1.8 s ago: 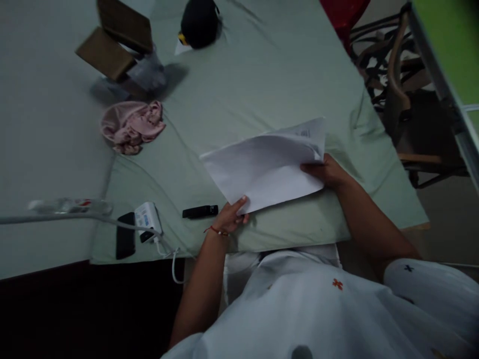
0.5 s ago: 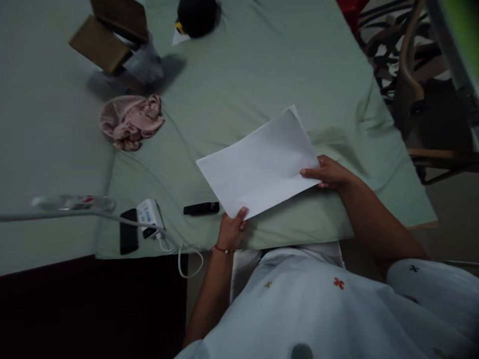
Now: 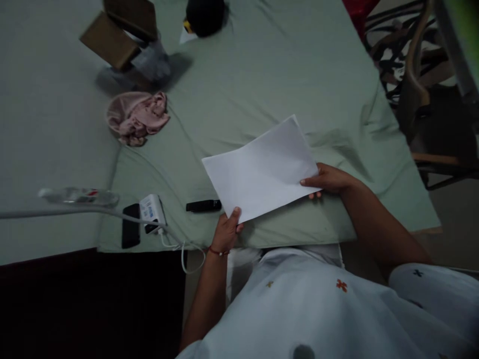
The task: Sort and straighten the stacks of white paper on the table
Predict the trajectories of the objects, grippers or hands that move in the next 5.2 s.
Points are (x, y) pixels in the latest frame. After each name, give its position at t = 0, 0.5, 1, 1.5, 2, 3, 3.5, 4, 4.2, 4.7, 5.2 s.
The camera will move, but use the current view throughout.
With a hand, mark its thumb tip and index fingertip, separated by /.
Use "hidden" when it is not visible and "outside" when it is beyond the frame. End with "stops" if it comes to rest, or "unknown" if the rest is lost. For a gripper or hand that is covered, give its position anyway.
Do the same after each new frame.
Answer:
stack of white paper: (262, 171) (259, 178) (253, 174) (248, 174) (277, 173) (262, 184) (266, 181) (256, 177) (267, 180) (271, 164) (269, 167)
left hand: (241, 206)/(242, 213) (225, 217)/(220, 216) (203, 222)/(200, 211) (217, 222)/(214, 199) (221, 222)/(222, 213) (239, 207)/(241, 224) (232, 203)/(235, 210) unknown
right hand: (299, 186)/(302, 188) (285, 195)/(298, 198) (277, 192)/(288, 195) (271, 187)/(280, 192) (307, 184)/(312, 187) (308, 151)/(308, 149) (301, 159)/(305, 151) (299, 161)/(299, 159) (296, 169)/(297, 171) (303, 162)/(304, 167) (303, 161)/(303, 163)

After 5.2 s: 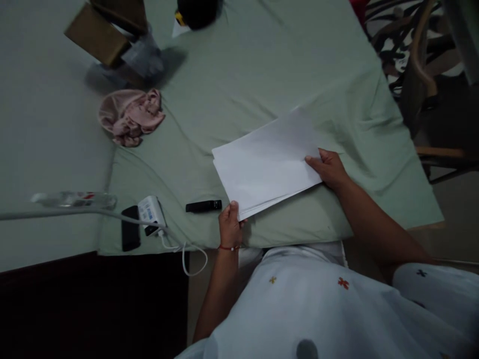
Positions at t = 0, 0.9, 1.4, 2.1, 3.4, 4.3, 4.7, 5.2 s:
stack of white paper: (268, 166) (272, 160) (267, 162) (270, 158) (270, 158) (280, 154) (273, 163) (273, 167)
left hand: (238, 200)/(240, 209) (230, 204)/(232, 207) (234, 197)/(228, 203) (246, 206)/(244, 202) (225, 195)/(221, 193) unknown
right hand: (303, 159)/(303, 160) (305, 155)/(305, 157) (306, 157)/(306, 159) (309, 154)/(309, 154) (309, 156)/(309, 156) (315, 157)/(320, 149) (307, 163)/(315, 148) (297, 168)/(303, 155)

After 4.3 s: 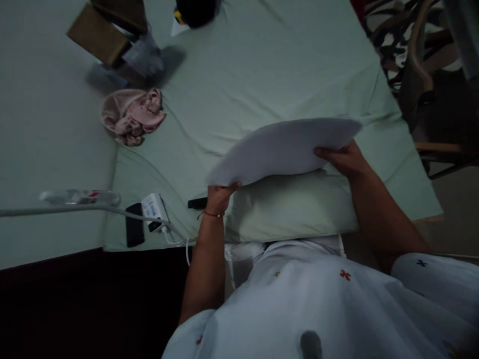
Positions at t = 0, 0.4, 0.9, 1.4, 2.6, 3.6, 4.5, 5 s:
stack of white paper: (280, 150) (273, 159) (273, 163) (265, 152) (266, 170) (254, 172) (252, 170) (288, 181)
right hand: (314, 152)/(320, 144) (307, 157)/(314, 143) (297, 163)/(302, 150) (298, 154)/(304, 156) (296, 180)/(311, 183) (280, 181)/(287, 183) (275, 176)/(280, 181) (319, 184)/(324, 186)

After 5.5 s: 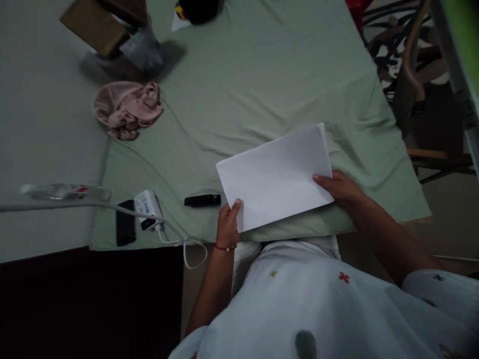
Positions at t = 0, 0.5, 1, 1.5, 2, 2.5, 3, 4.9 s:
stack of white paper: (277, 178) (275, 183) (274, 176) (273, 176) (273, 174) (270, 172) (270, 170) (285, 164)
left hand: (243, 198)/(244, 197) (241, 198)/(244, 197) (237, 189)/(242, 194) (233, 190)/(238, 200) (235, 191)/(238, 202) (231, 191)/(236, 200) (231, 193)/(235, 200) (249, 187)/(246, 185)
right hand: (313, 177)/(314, 184) (312, 172)/(311, 177) (306, 154)/(315, 163) (309, 152)/(320, 163) (309, 154)/(319, 164) (310, 155)/(323, 163) (316, 157)/(313, 158) (308, 172)/(318, 154)

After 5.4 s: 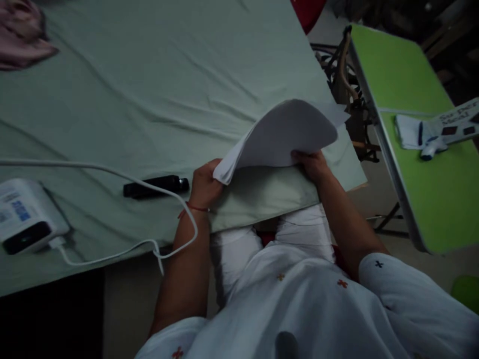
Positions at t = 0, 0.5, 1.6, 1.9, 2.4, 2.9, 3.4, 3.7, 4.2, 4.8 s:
stack of white paper: (281, 138) (263, 132) (265, 132) (267, 127) (266, 129) (265, 131) (260, 138) (259, 142) (261, 141) (257, 151)
left hand: (230, 169)/(229, 173) (220, 160)/(214, 163) (227, 166)/(220, 169) (226, 165)/(216, 168) (224, 166)/(202, 152) (218, 164)/(200, 160) (214, 157)/(209, 168) (213, 155)/(208, 171) (212, 155)/(209, 172) (211, 156)/(209, 153)
right hand: (293, 154)/(295, 151) (301, 145)/(302, 151) (302, 145)/(300, 146) (303, 145)/(301, 143) (303, 145)/(300, 141) (303, 145)/(302, 142) (301, 146)/(301, 146) stops

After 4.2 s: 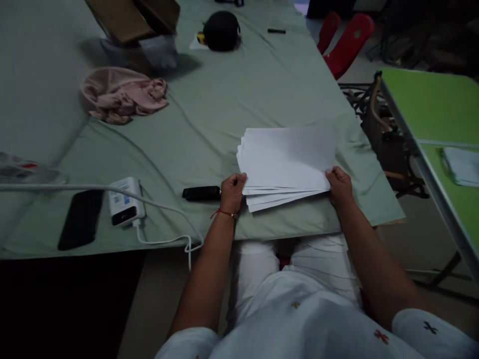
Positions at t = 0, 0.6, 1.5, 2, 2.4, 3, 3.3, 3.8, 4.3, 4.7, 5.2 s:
stack of white paper: (287, 165) (283, 173) (298, 169) (293, 166) (289, 162) (287, 175) (285, 181) (289, 182) (282, 187) (282, 182) (271, 172)
left hand: (247, 172)/(241, 186) (246, 173)/(244, 171) unknown
right hand: (324, 171)/(326, 173) (324, 172)/(324, 174) (326, 176)/(333, 166) (320, 177)/(327, 166) (313, 177)/(315, 168) (319, 177)/(320, 178) (318, 189)/(316, 189) (317, 199)/(326, 205) (316, 208)/(319, 212) (308, 203)/(316, 205) (297, 192)/(307, 195)

